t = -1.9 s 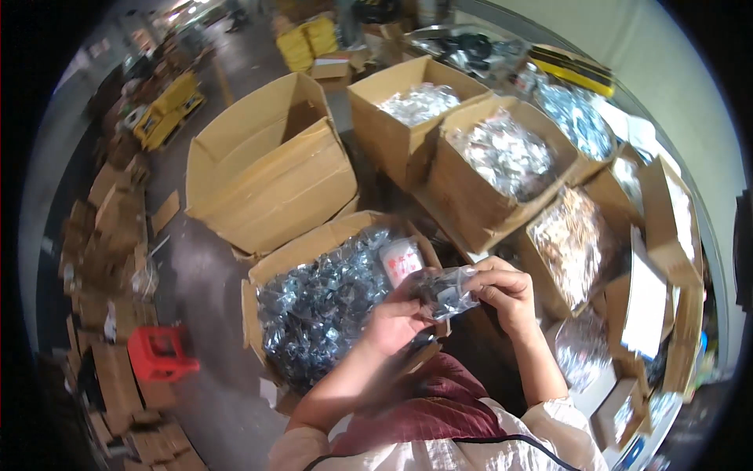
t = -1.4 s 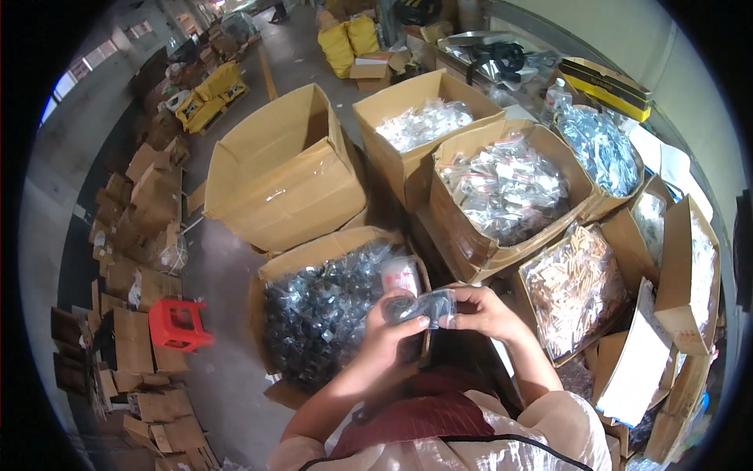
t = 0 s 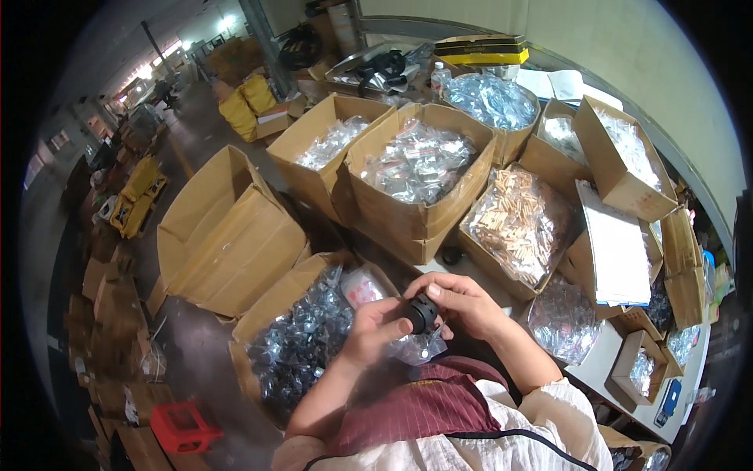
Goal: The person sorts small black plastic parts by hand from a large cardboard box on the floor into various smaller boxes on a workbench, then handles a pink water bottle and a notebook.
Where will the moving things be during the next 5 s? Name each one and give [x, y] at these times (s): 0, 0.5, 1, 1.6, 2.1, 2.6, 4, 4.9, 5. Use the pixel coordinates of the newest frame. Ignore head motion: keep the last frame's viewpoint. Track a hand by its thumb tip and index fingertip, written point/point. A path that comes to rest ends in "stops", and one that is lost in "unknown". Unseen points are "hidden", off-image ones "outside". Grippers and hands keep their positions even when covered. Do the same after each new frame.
clear bag of black parts: [418, 346] [416, 349] [406, 352] [401, 338] [397, 328] [371, 338] [387, 326] [380, 339] [381, 336]
black caster wheel: [420, 313] [424, 327] [417, 328] [409, 327] [422, 291] [481, 284] hidden [481, 283] [481, 283]
black caster wheel: [452, 254] [452, 254] [452, 254] [452, 254] [452, 254] [452, 254] [437, 306] [396, 322] [391, 308]
left hand: [411, 328]/[422, 315] [416, 339]/[416, 324] [416, 341]/[407, 318] [413, 340]/[406, 311] [391, 306]/[396, 300] [346, 320]/[360, 320] [379, 348]/[379, 313] [371, 321]/[372, 319] [368, 319]/[370, 316]
right hand: [432, 286]/[412, 299] [428, 308]/[409, 307] [430, 322]/[408, 312] [441, 336]/[410, 305] [433, 293]/[432, 285] [484, 301]/[493, 279] [425, 320]/[411, 306] [397, 337]/[391, 316] [396, 327]/[386, 299]

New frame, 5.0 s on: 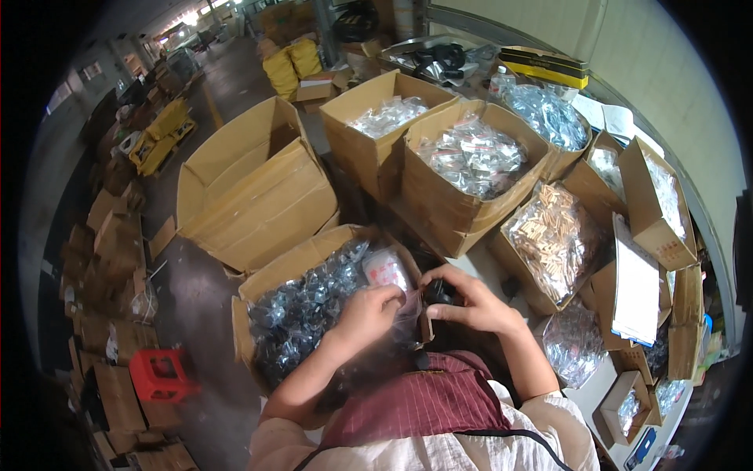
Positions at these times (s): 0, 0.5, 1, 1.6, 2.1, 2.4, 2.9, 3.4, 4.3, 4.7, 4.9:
clear bag of black parts: [406, 320] [399, 317] [403, 323] [411, 332] [391, 314] [408, 296] [406, 302] [398, 318] [288, 214] [212, 177] hidden
black caster wheel: [439, 293] [421, 293] [413, 300] hidden hidden hidden hidden hidden hidden hidden hidden
left hand: [397, 301]/[399, 298] [390, 292]/[396, 284] [392, 293]/[397, 278] [392, 293]/[401, 281] [379, 282]/[386, 264] [401, 299]/[403, 270] [389, 287]/[390, 281] [397, 303]/[395, 302] [264, 188]/[268, 190] [522, 360]/[533, 344] [578, 460]/[575, 449]
right hand: [431, 315]/[426, 284] [424, 314]/[417, 281] [420, 316]/[410, 287] [414, 322]/[403, 302] [419, 316]/[414, 303] [430, 298]/[434, 287] [429, 295]/[434, 281] [411, 308]/[414, 297] [446, 282]/[444, 282] [432, 316]/[426, 308] [452, 335]/[447, 326]

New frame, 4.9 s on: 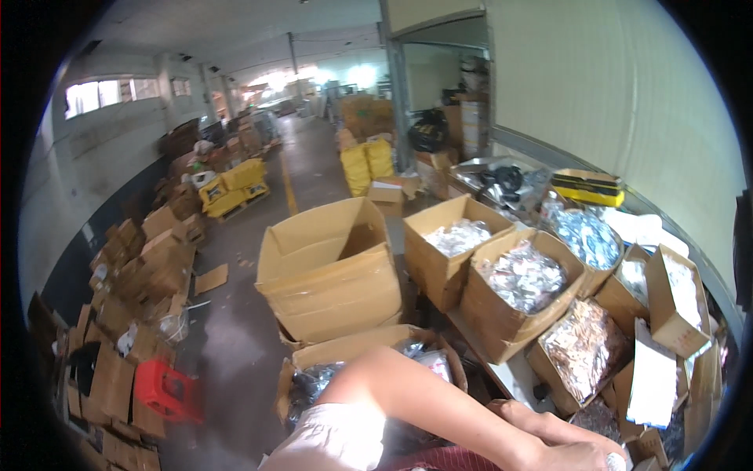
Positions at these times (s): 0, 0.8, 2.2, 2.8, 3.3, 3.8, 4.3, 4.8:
water bottle with pink lid: hidden [715, 353] [715, 353] [711, 362] [711, 374] hidden hidden outside

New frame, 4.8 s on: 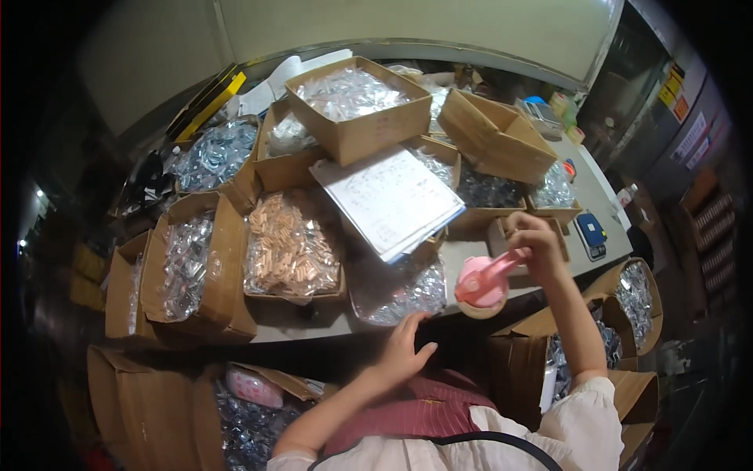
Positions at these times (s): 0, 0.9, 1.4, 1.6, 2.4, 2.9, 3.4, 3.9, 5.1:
water bottle with pink lid: [482, 288] [493, 261] [489, 255] [489, 253] [493, 244] [501, 251] [485, 258] stops
clear bag of black parts: hidden hidden hidden hidden hidden hidden hidden [281, 414] [469, 318]
left hand: [434, 345]/[427, 316] [488, 286]/[463, 253] [484, 275]/[464, 248] [486, 274]/[468, 249] [494, 265]/[477, 240] [492, 283]/[473, 256] [291, 411]/[279, 409] [291, 414]/[277, 414] [464, 359]/[453, 307]
right hand: [517, 240]/[516, 237] [494, 242]/[522, 229] [486, 247]/[507, 221] [485, 249]/[506, 223] [488, 251]/[501, 216] [497, 245]/[501, 217] [519, 214]/[522, 201] [406, 317]/[383, 301] [499, 334]/[503, 303]

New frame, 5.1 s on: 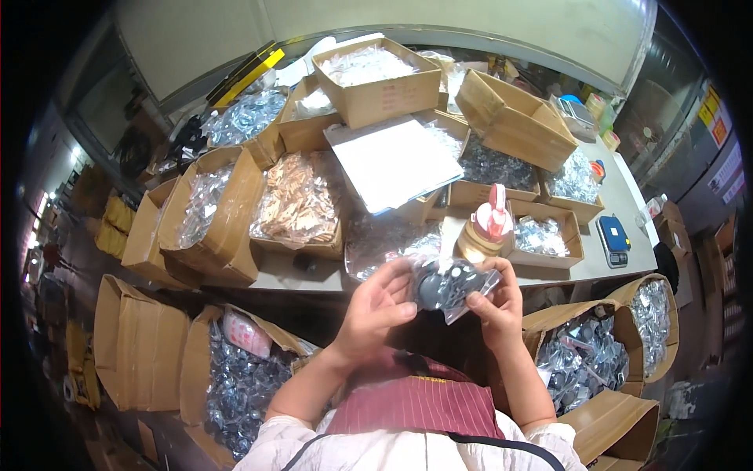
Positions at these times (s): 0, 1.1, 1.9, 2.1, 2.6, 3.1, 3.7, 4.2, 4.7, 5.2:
clear bag of black parts: [451, 286] [552, 223] [559, 229] stops
clear bag of black parts: hidden hidden [581, 333] [603, 322] [541, 304] [524, 290] [564, 273] [595, 224] [537, 234] [537, 234]
left hand: [417, 311]/[420, 259] [428, 293]/[435, 280] [462, 304]/[466, 289] [473, 314]/[478, 299] [526, 309]/[525, 288] [506, 306]/[499, 268] [470, 322]/[475, 297] [440, 345]/[445, 330] [385, 352]/[381, 338] [392, 357]/[391, 350]
right hand: [469, 299]/[482, 268] [565, 258]/[567, 255] [579, 332]/[593, 333] [601, 327]/[614, 324] [552, 337]/[569, 305] [540, 330]/[565, 275] [577, 269]/[575, 264] [606, 230]/[602, 222] [636, 323]/[642, 323] [624, 333]/[629, 331]

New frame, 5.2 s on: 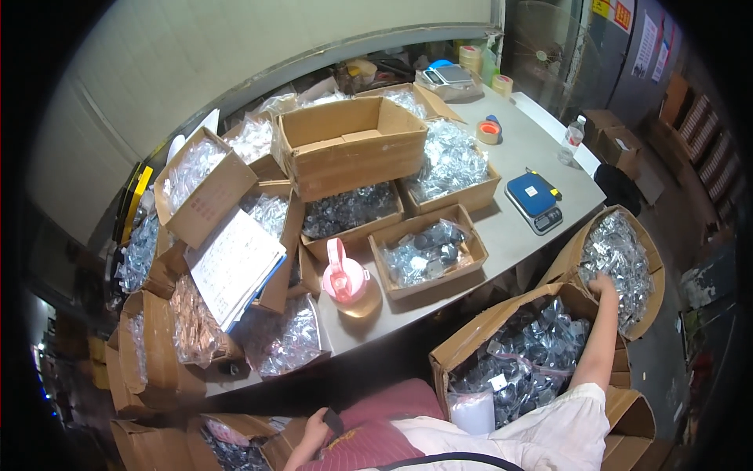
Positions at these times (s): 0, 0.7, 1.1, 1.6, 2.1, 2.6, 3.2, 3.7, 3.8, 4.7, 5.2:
clear bag of metal parts: [594, 278] [568, 226] [398, 325] [434, 268] hidden hidden hidden hidden hidden hidden hidden
clear bag of black parts: hidden hidden hidden hidden hidden hidden hidden hidden hidden outside [180, 459]
left hand: [334, 419]/[333, 411] [324, 389]/[319, 370] [371, 386]/[368, 342] [369, 384]/[363, 362] [344, 449]/[355, 444] outside outside outside outside outside outside/[171, 453]
right hand: [592, 287]/[598, 280] [594, 220]/[593, 211] [431, 290]/[427, 282] [443, 285]/[446, 259] [369, 394]/[360, 383] [243, 430]/[239, 424] [268, 422]/[269, 410] [263, 425]/[264, 413] [265, 425]/[266, 413] outside [181, 453]/[180, 439]

